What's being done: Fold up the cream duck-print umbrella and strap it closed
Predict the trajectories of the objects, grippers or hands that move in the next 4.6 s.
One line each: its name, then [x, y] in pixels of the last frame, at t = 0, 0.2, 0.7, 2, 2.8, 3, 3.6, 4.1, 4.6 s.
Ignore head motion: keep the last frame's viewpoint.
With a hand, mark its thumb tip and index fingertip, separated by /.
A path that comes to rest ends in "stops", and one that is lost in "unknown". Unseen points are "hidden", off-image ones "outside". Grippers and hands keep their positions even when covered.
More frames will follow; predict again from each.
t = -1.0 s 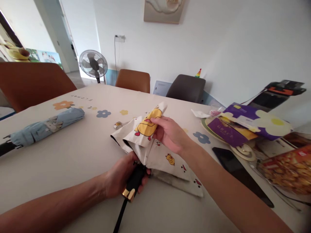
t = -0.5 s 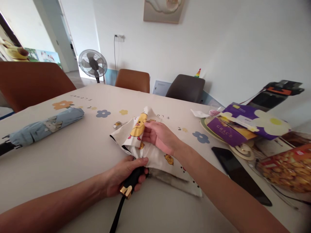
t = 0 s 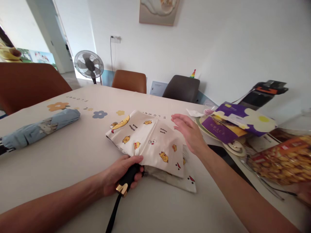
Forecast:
left hand: [143, 155]/[141, 169] [143, 155]/[140, 169] [138, 151]/[138, 165] [139, 155]/[138, 165] [141, 157]/[134, 168] unknown
right hand: [175, 119]/[173, 116] [177, 129]/[175, 126] [179, 134]/[179, 141] [160, 112]/[157, 112] [142, 113]/[139, 113] [155, 107]/[152, 106] [187, 134]/[186, 132] [181, 137]/[179, 141] [176, 138]/[169, 139]

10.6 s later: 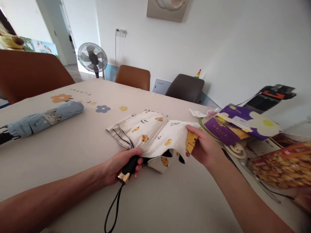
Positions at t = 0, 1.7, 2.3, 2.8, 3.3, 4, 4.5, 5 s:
cream duck-print umbrella: [150, 140] [145, 134] [153, 142] [155, 133] [148, 141] [144, 140] [143, 140] [147, 139]
left hand: [144, 151]/[140, 160] [136, 142]/[128, 154] [142, 153]/[128, 159] [140, 146]/[148, 153] [140, 148]/[145, 155] [140, 148]/[145, 156] [139, 147]/[146, 156] [144, 149]/[143, 158]

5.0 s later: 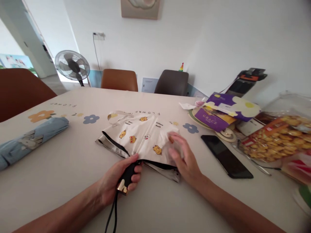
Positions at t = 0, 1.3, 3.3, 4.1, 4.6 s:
cream duck-print umbrella: [140, 144] [140, 144] [138, 139] [146, 147] [142, 148]
left hand: [138, 154]/[139, 164] [136, 154]/[141, 162] [129, 146]/[136, 155] [143, 159]/[139, 176] [145, 157]/[143, 175]
right hand: [170, 149]/[171, 137] [148, 104]/[153, 107] [181, 122]/[177, 127] [150, 151]/[147, 134] [136, 148]/[136, 132]

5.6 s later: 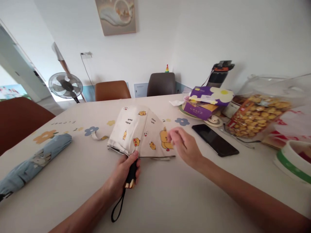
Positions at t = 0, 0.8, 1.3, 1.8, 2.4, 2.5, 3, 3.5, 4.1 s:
cream duck-print umbrella: [138, 139] [162, 126] [167, 119] [164, 120] [158, 127] [158, 128] [158, 127] [165, 124] [159, 131]
left hand: [139, 149]/[137, 163] [168, 153]/[172, 149] [176, 154]/[174, 152] [149, 114]/[147, 117] [152, 111]/[156, 114] [152, 111]/[157, 113] [155, 118]/[166, 114] [132, 102]/[132, 99] [127, 110]/[128, 108]
right hand: [170, 133]/[167, 137] [156, 148]/[153, 140] [168, 136]/[166, 136] [168, 141]/[175, 145] [161, 152]/[167, 151] [161, 152]/[167, 151] [163, 148]/[170, 152] [168, 148]/[176, 157] [168, 153]/[176, 160]

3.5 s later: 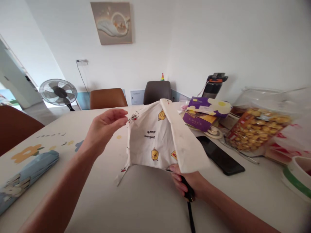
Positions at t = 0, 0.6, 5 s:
cream duck-print umbrella: [165, 142] [160, 151] [164, 143]
left hand: [128, 119]/[129, 115] [122, 129]/[124, 126] [132, 120]/[140, 128]

